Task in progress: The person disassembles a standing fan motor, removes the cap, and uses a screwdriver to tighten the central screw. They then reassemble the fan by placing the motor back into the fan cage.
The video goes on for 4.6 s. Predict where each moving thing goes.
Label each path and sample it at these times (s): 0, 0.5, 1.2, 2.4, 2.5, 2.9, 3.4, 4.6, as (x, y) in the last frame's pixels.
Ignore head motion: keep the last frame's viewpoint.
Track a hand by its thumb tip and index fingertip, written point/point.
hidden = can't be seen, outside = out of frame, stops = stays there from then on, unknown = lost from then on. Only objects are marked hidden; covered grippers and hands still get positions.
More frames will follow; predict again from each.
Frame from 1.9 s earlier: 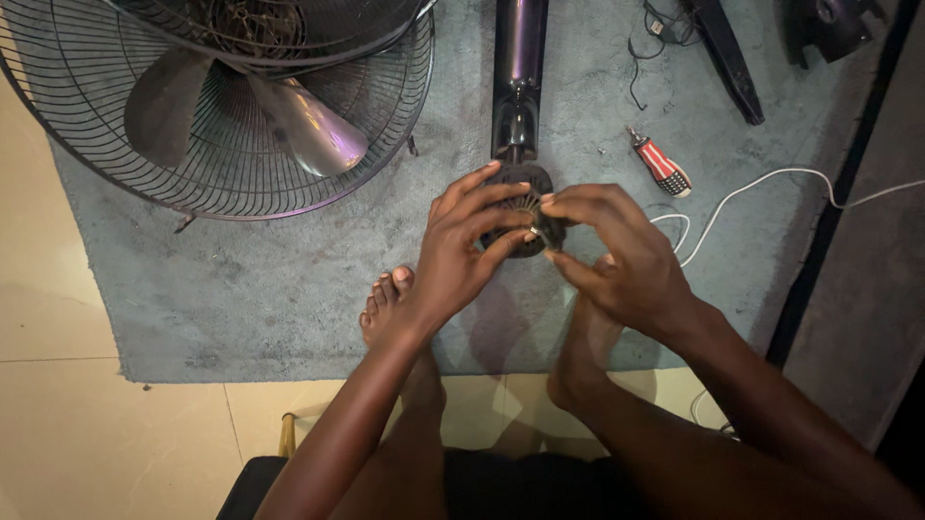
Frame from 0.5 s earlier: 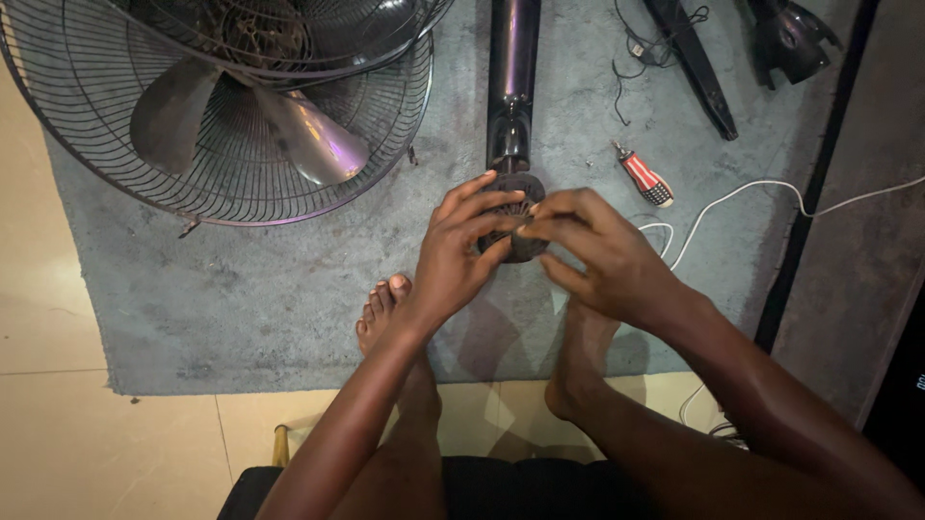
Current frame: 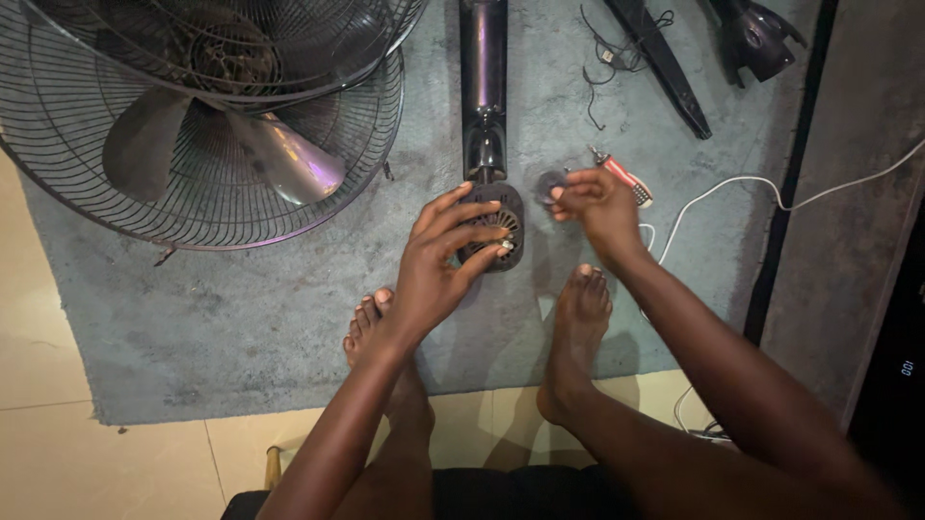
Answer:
black fan motor with attached pole: (491, 205) (489, 202) (443, 202) (515, 111) (516, 114) (516, 113) (517, 117) (517, 123)
wire fan grille with center hole: (231, 32) (231, 32) (231, 32) (231, 32) (231, 32) (231, 32) (231, 32) outside
left hand: (500, 254)/(503, 234) (498, 254)/(497, 233) (428, 220)/(402, 178) (399, 179)/(405, 150) (367, 172)/(367, 140) (282, 162)/(250, 127) (272, 159)/(251, 131) (103, 55)/(137, 54)
right hand: (557, 191)/(566, 179) (562, 189)/(568, 178) (493, 218)/(489, 207) (538, 161)/(545, 132) (538, 162)/(545, 131) (531, 165)/(545, 128) (529, 162)/(543, 123) (536, 170)/(545, 130)

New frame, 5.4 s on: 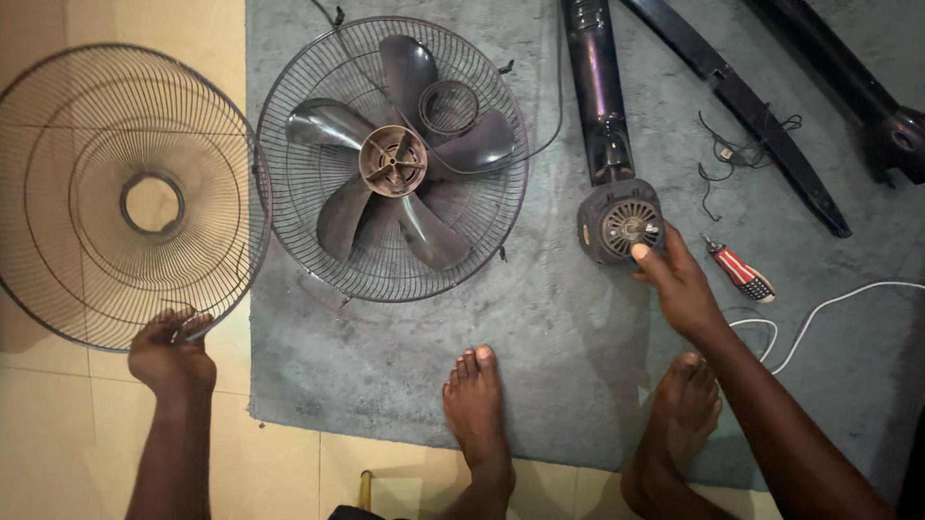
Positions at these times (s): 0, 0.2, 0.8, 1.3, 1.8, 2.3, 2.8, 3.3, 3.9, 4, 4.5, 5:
black fan motor with attached pole: (620, 209) (626, 209) (617, 204) (613, 211) (613, 214) (612, 214) (595, 284) (613, 278) (607, 276) (607, 277) (587, 298) (587, 298)
wire fan grille with center hole: (149, 204) (147, 230) (207, 215) (220, 218) (224, 218) (227, 216) (223, 219) (220, 240) (142, 130) (246, 100) (570, 256) (615, 292)
left hand: (156, 326)/(163, 318) (158, 337)/(167, 332) (212, 323)/(223, 308) (232, 321)/(247, 324) (248, 330)/(241, 318) (226, 324)/(239, 314) (232, 328)/(245, 317) (184, 335)/(198, 328) (113, 272)/(127, 264) (157, 230)/(182, 221) (397, 242)/(415, 240) (444, 337)/(452, 322)
right hand: (641, 251)/(645, 218) (645, 250)/(649, 217) (637, 248)/(652, 214) (635, 252)/(641, 226) (635, 249)/(643, 224) (587, 262)/(631, 169) (563, 324)/(623, 249) (580, 324)/(640, 244) (579, 323)/(629, 242) (581, 333)/(627, 245) (757, 285)/(737, 257) (818, 289)/(793, 264)

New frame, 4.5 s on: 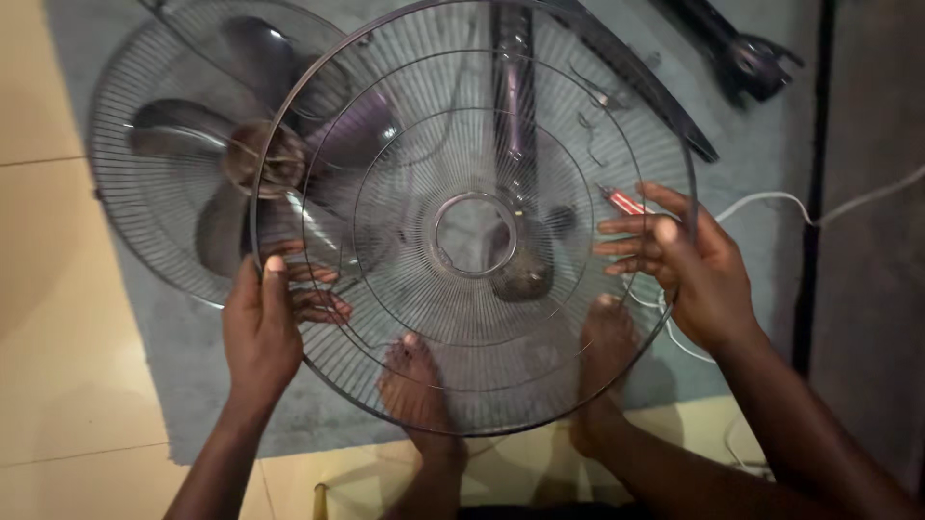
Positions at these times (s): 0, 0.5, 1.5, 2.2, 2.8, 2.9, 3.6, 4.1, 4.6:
wire fan grille with center hole: (474, 231) (527, 260) (512, 267) (506, 263) stops
black plastic locking ring: (324, 87) (324, 87) (324, 87) (324, 87) (324, 87) (324, 87) (320, 196) (528, 292) (516, 278)
left hand: (272, 259)/(299, 248) (363, 344)/(370, 323) (453, 407)/(456, 403) (435, 389)/(448, 375) (253, 165)/(245, 143) (280, 142)/(285, 104) (266, 226)/(277, 218) (468, 280)/(481, 269) (321, 318)/(329, 304)
right hand: (664, 224)/(643, 192) (720, 216)/(696, 193) (606, 148)/(583, 138) (608, 153)/(599, 139) (657, 125)/(667, 100) (663, 135)/(673, 107) (505, 283)/(522, 193) (513, 345)/(524, 245) (510, 327)/(518, 244)

